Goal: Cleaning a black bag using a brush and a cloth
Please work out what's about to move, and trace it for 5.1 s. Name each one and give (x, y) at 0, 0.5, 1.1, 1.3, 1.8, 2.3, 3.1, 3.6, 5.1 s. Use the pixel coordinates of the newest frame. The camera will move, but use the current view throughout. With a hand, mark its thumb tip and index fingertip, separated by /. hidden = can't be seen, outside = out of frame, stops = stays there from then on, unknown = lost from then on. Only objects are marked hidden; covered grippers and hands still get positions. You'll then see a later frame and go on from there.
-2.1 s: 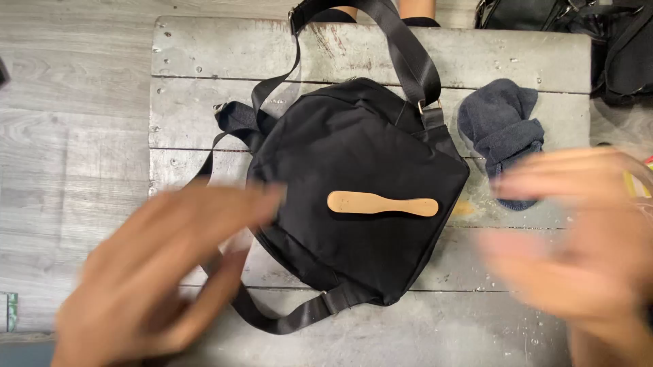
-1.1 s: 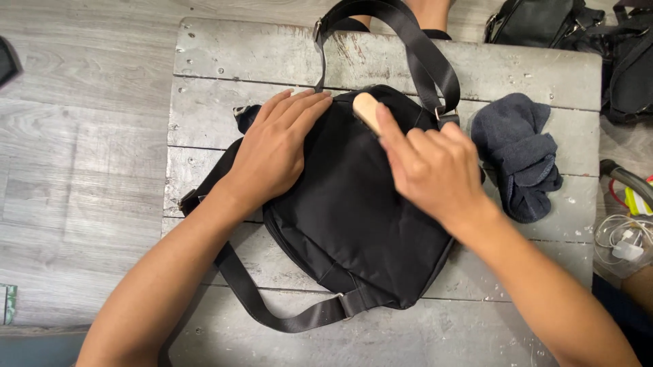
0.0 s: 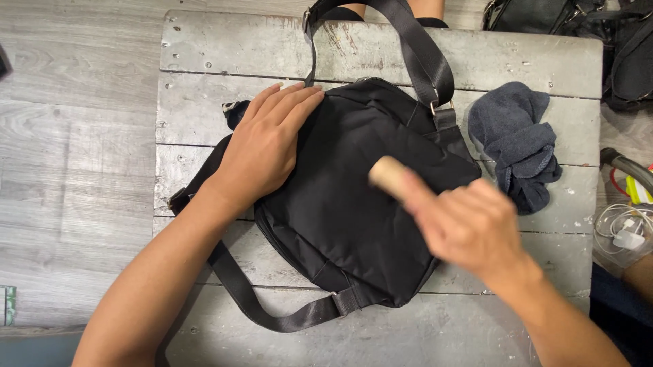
wooden cleaning brush: (414, 196) (445, 182) (384, 277) (468, 181) (424, 215) (410, 234) (437, 205) (466, 188) (393, 252)
left hand: (296, 128)/(320, 90) (300, 126)/(321, 90) (325, 129)/(321, 89) stops
right hand: (422, 185)/(403, 168) (446, 179)/(438, 156) (384, 271)/(364, 259) (474, 177)/(464, 154) (421, 214)/(414, 190) (404, 235)/(394, 216) (434, 206)/(426, 182) (459, 196)/(454, 168) (387, 252)/(375, 235)

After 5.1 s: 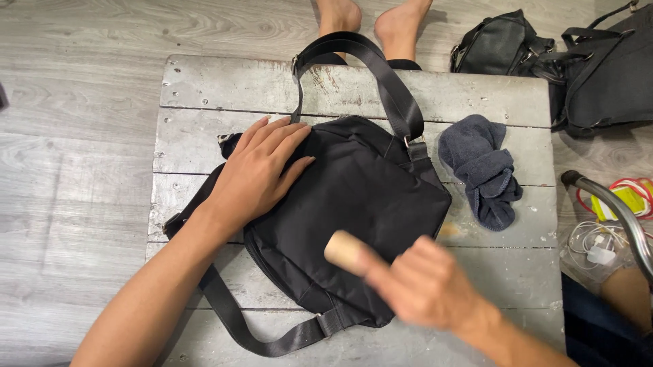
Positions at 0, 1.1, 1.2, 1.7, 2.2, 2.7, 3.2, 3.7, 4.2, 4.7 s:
wooden cleaning brush: (373, 267) (492, 191) (523, 184) (510, 229) (478, 244) stops
dark blue-grey cloth: (481, 169) (481, 169) (481, 169) (481, 169) (481, 169) (370, 162) (293, 243) (320, 236) (383, 202) (416, 230)
left hand: (308, 161)/(306, 126) (306, 164)/(314, 134) (308, 169)/(319, 144) (333, 215)/(340, 157) (287, 149)/(300, 113) (291, 140)/(286, 140) (280, 136)/(274, 141) (286, 142)/(276, 140) stops
right hand: (369, 271)/(357, 255) (493, 197)/(503, 164) (529, 197)/(543, 166) (513, 241)/(521, 213) (494, 200)/(523, 158) (374, 179)/(367, 152) (291, 280)/(267, 253) (331, 263)/(322, 261) (376, 226)/(365, 215) (404, 249)/(399, 236)

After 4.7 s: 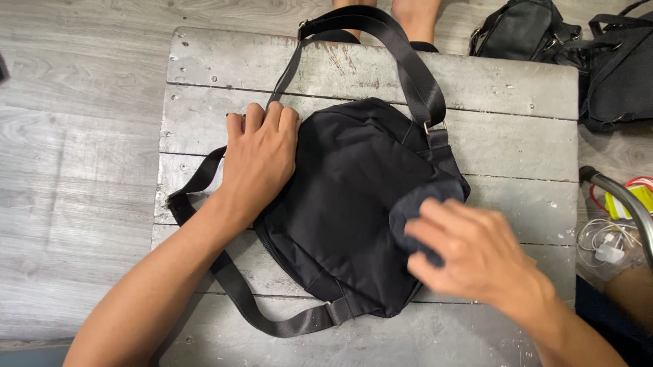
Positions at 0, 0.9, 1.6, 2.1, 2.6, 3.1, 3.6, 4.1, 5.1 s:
black nylon backpack: (359, 206) (358, 208) (363, 205) (365, 205) (361, 206) (362, 203) (363, 202) (364, 203) (364, 138)
wooden cleaning brush: (498, 240) (498, 240) (498, 240) (498, 240) (498, 240) (498, 240) (495, 240) (524, 215) (474, 217)
dark blue-grey cloth: (434, 222) (422, 268) (321, 262) (329, 256) (359, 262) (533, 149) (526, 154) stops
left hand: (294, 123)/(286, 122) (297, 122)/(287, 121) (292, 126)/(286, 123) (290, 130)/(286, 124) (290, 127)/(286, 124) (346, 326)/(311, 289) (329, 331)/(325, 307) (335, 330)/(327, 311) (376, 266)/(383, 258)
right hand: (420, 241)/(415, 227) (415, 297)/(403, 273) (323, 308)/(320, 285) (340, 301)/(324, 281) (370, 304)/(354, 280) (501, 175)/(514, 128) (492, 256)/(514, 247) (523, 220)/(512, 233) (440, 216)/(460, 200)

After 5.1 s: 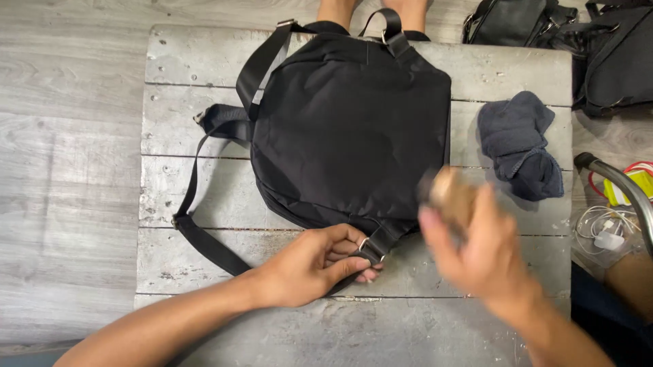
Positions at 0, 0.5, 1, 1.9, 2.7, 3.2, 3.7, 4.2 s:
wooden cleaning brush: (462, 214) (381, 277) (392, 261) (395, 259) (390, 271) (387, 271) (380, 280) (380, 287)
left hand: (362, 266)/(370, 257) (356, 264)/(375, 227) (359, 272)/(373, 236) (350, 268)/(368, 222) (336, 273)/(367, 214) (346, 228)/(356, 256) (355, 247)/(369, 241) (343, 227)/(377, 234)
right hand: (428, 214)/(450, 197) (385, 272)/(364, 266) (397, 252)/(378, 250) (402, 249)/(383, 250) (392, 262)/(379, 260) (389, 268)/(372, 265) (381, 275)/(365, 275) (382, 282)/(367, 277)

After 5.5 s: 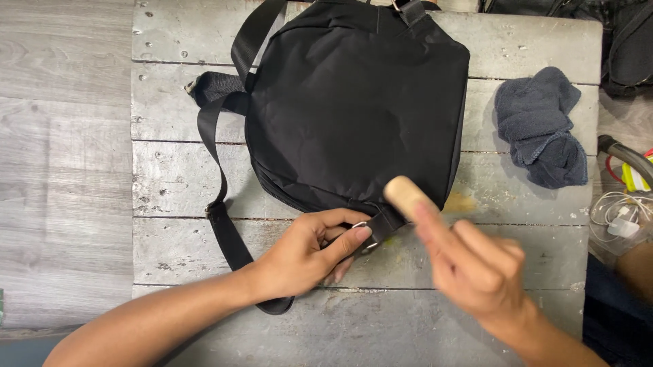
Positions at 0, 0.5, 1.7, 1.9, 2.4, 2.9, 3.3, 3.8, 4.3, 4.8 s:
wooden cleaning brush: (428, 219) (427, 216) (422, 219) (402, 243) (393, 251) (414, 228) (388, 260) (423, 221) (383, 284) (379, 274)
left hand: (363, 236)/(377, 236) (360, 239)/(377, 235) (358, 239)/(370, 243) (356, 240)/(368, 244) (351, 238)/(366, 241) (354, 237)/(364, 241) (346, 246)/(367, 242) (356, 238)/(368, 243) (337, 272)/(382, 241) (349, 275)/(382, 232)
right hand: (424, 222)/(420, 207) (427, 221)/(421, 203) (421, 225)/(416, 208) (405, 245)/(394, 234) (396, 257)/(386, 239) (421, 226)/(410, 211) (393, 261)/(377, 248) (420, 222)/(416, 206) (378, 278)/(370, 275) (384, 273)/(364, 268)

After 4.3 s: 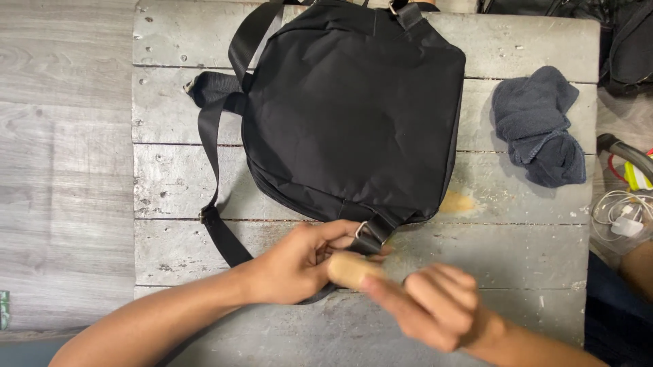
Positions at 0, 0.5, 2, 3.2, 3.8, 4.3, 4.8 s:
black nylon backpack: (353, 112) (350, 117) (350, 118) (364, 119) (342, 118) stops
wooden cleaning brush: (380, 284) (377, 275) (409, 244) (474, 178) (494, 157) (400, 276) (392, 281)
left hand: (335, 273)/(378, 242) (346, 275)/(379, 233) (346, 264)/(375, 225) (380, 302)/(374, 292) (399, 336)/(390, 326) (362, 275)/(387, 245) (353, 272)/(372, 226)
right hand: (375, 279)/(366, 275) (382, 274)/(362, 269) (409, 243)/(400, 242) (440, 207)/(456, 216) (430, 193)/(461, 193) (394, 271)/(410, 279) (387, 279)/(405, 294)

